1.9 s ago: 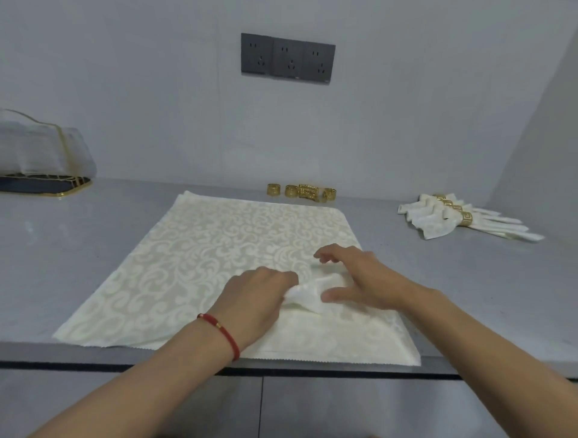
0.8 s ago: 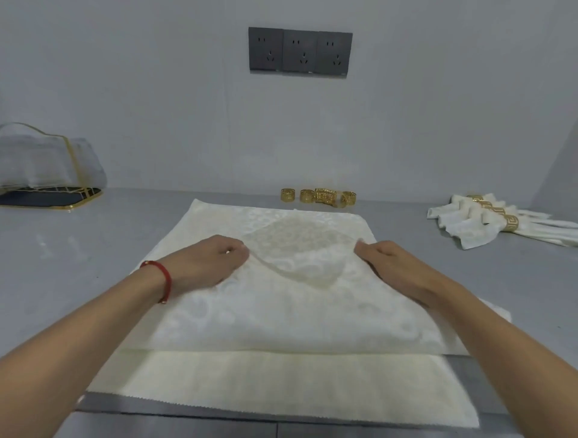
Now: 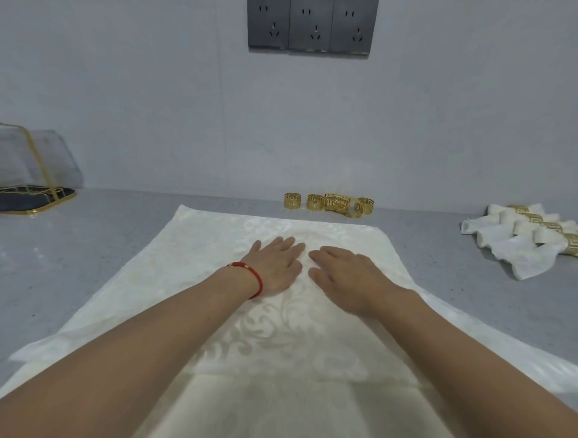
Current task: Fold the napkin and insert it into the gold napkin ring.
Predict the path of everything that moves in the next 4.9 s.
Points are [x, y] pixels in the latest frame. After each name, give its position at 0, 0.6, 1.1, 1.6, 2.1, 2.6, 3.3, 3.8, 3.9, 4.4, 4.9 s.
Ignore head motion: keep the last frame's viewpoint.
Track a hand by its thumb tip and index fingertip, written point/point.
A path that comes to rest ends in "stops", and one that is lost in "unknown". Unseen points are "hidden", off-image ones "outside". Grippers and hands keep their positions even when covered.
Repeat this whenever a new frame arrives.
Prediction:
left hand: [295, 259]/[302, 241] [302, 246]/[301, 236] [300, 248]/[301, 234] [295, 245]/[292, 220] [291, 225]/[293, 230] [286, 225]/[297, 229] [283, 232]/[289, 238] [281, 237]/[290, 241] [281, 235]/[289, 242] [284, 238]/[295, 235] [283, 242]/[291, 235]
right hand: [313, 266]/[312, 250] [315, 257]/[314, 254] [315, 224]/[312, 222] [315, 239]/[305, 235] [320, 234]/[308, 233] [321, 232]/[310, 230] [314, 234]/[311, 239] [318, 237]/[308, 237] [318, 237]/[312, 242] [321, 236]/[314, 235] [328, 241]/[322, 236]

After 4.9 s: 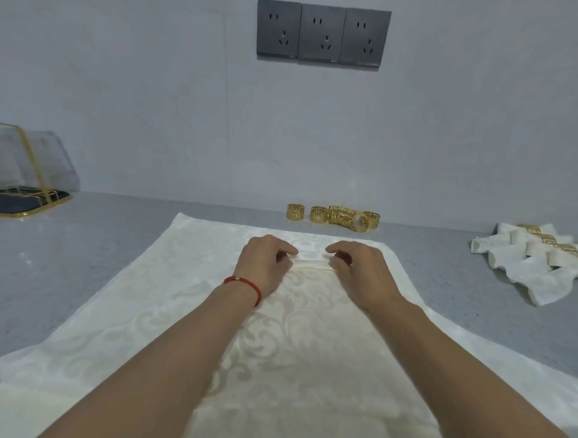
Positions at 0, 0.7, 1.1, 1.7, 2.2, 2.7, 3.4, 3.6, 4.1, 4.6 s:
white patterned napkin: [307, 334] [303, 338] [303, 339] [302, 340] [308, 328] [307, 333] [312, 336] [312, 336] [316, 345] [313, 338]
left hand: [286, 256]/[295, 249] [264, 266]/[282, 273] [273, 263]/[283, 260] [269, 266]/[285, 270] [265, 271]/[282, 275] [271, 279]/[273, 277] [265, 288]/[275, 283] [264, 285]/[272, 281] [258, 303]/[272, 307] [250, 305]/[271, 307]
right hand: [333, 257]/[327, 251] [338, 270]/[343, 282] [337, 273]/[334, 276] [336, 283]/[333, 278] [351, 284]/[340, 283] [342, 285]/[345, 283] [359, 297]/[344, 294] [363, 294]/[353, 298] [363, 308]/[356, 307] [372, 309]/[363, 314]

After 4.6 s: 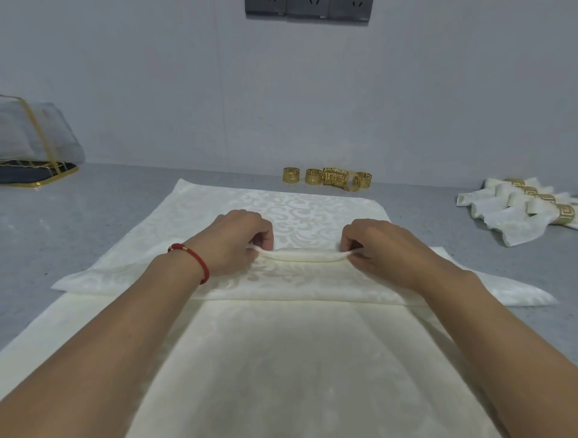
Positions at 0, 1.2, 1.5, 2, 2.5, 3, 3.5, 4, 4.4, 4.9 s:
white patterned napkin: [305, 275] [308, 264] [308, 269] [302, 272] [297, 276] [284, 275] [290, 282] [305, 282] [321, 277] [316, 280]
left hand: [249, 250]/[267, 251] [266, 253]/[274, 249] [259, 260]/[273, 260] [268, 258]/[285, 263] [252, 293]/[277, 279] [269, 263]/[262, 257] [263, 273]/[260, 274] [290, 277]/[288, 269] [288, 270]/[275, 267] [281, 269]/[268, 259]
right hand: [357, 251]/[348, 254] [346, 254]/[338, 252] [353, 262]/[345, 260] [332, 268]/[322, 258] [314, 258]/[314, 244] [287, 259]/[305, 230] [287, 267]/[302, 236] [306, 254]/[298, 244] [340, 270]/[350, 271] [338, 251]/[343, 249]

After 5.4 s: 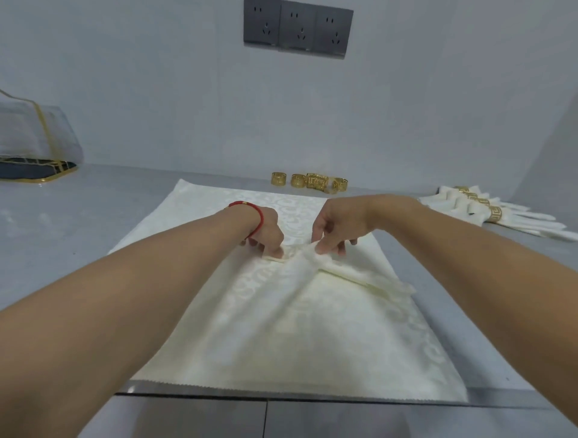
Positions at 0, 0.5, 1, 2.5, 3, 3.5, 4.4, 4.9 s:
white patterned napkin: [307, 262] [294, 257] [297, 256] [309, 252] [270, 205] [270, 207] [288, 203] [295, 210]
gold napkin ring: [331, 187] [331, 187] [331, 187] [331, 187] [331, 187] [328, 185] [352, 209] [337, 218]
left hand: [276, 252]/[266, 247] [269, 254]/[270, 252] [288, 253]/[275, 253] [296, 252]/[297, 239] [242, 210]/[242, 211] [243, 217]/[241, 213] [252, 221]/[250, 214] [263, 225]/[264, 219]
right hand: [316, 250]/[317, 249] [303, 250]/[318, 250] [303, 254]/[302, 240] [306, 244]/[296, 242] [323, 195]/[321, 200] [322, 193]/[323, 192] [352, 206]/[352, 200] [333, 235]/[339, 203]

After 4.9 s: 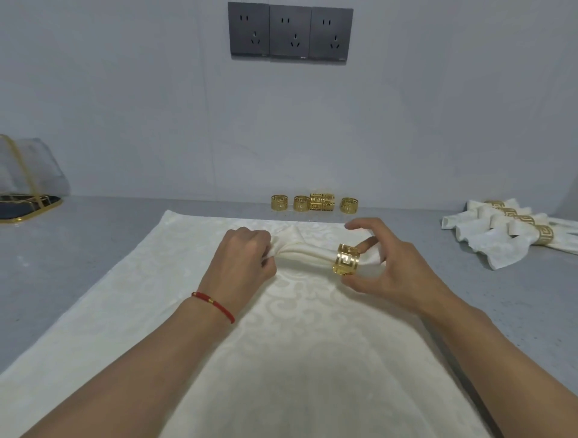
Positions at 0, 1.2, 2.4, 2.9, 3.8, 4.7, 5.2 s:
white patterned napkin: [294, 248] [298, 240] [306, 255] [308, 257] [311, 264] [305, 273] [312, 269]
gold napkin ring: [346, 260] [320, 242] [328, 257] [330, 260] [297, 262] [310, 268] [320, 263]
left hand: [256, 268]/[254, 262] [271, 251]/[271, 253] [270, 254]/[278, 262] [290, 275]/[294, 256] [304, 274]/[298, 249] [304, 269]/[310, 258] [313, 263]/[316, 252]
right hand: [343, 281]/[348, 239] [335, 243]/[326, 243] [323, 255]/[323, 258] [326, 259]/[323, 262] [332, 256]/[335, 282] [336, 240]/[337, 258] [340, 249]/[349, 268]

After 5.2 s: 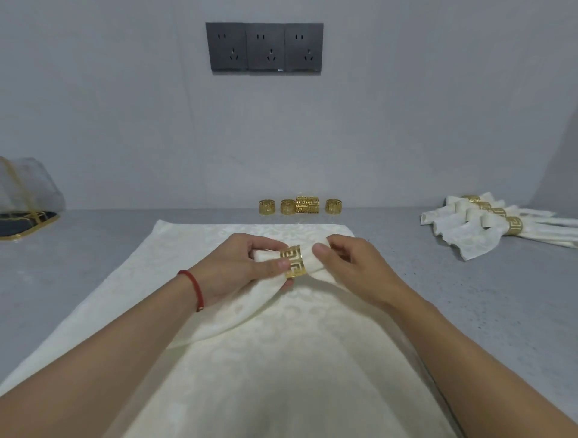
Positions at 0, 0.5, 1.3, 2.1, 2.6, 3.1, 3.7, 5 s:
white patterned napkin: [284, 267] [378, 254] [531, 246] [529, 243] [530, 252] stops
gold napkin ring: [293, 262] [395, 245] [554, 240] [558, 235] [550, 245] stops
white patterned napkin: [253, 325] [253, 325] [253, 325] [253, 325] [253, 325] [209, 340] [220, 337] [269, 335]
left hand: [289, 262]/[293, 252] [366, 255]/[367, 246] [523, 232]/[510, 227] [463, 221]/[473, 213] [311, 337]/[334, 325] outside [275, 416]/outside [202, 316]/[170, 350]
right hand: [314, 248]/[323, 265] [405, 218]/[417, 252] [577, 240]/outside [554, 256]/[552, 241] [378, 409]/[375, 387] [337, 434]/[343, 429] [319, 377]/[333, 372] [342, 343]/[330, 339]

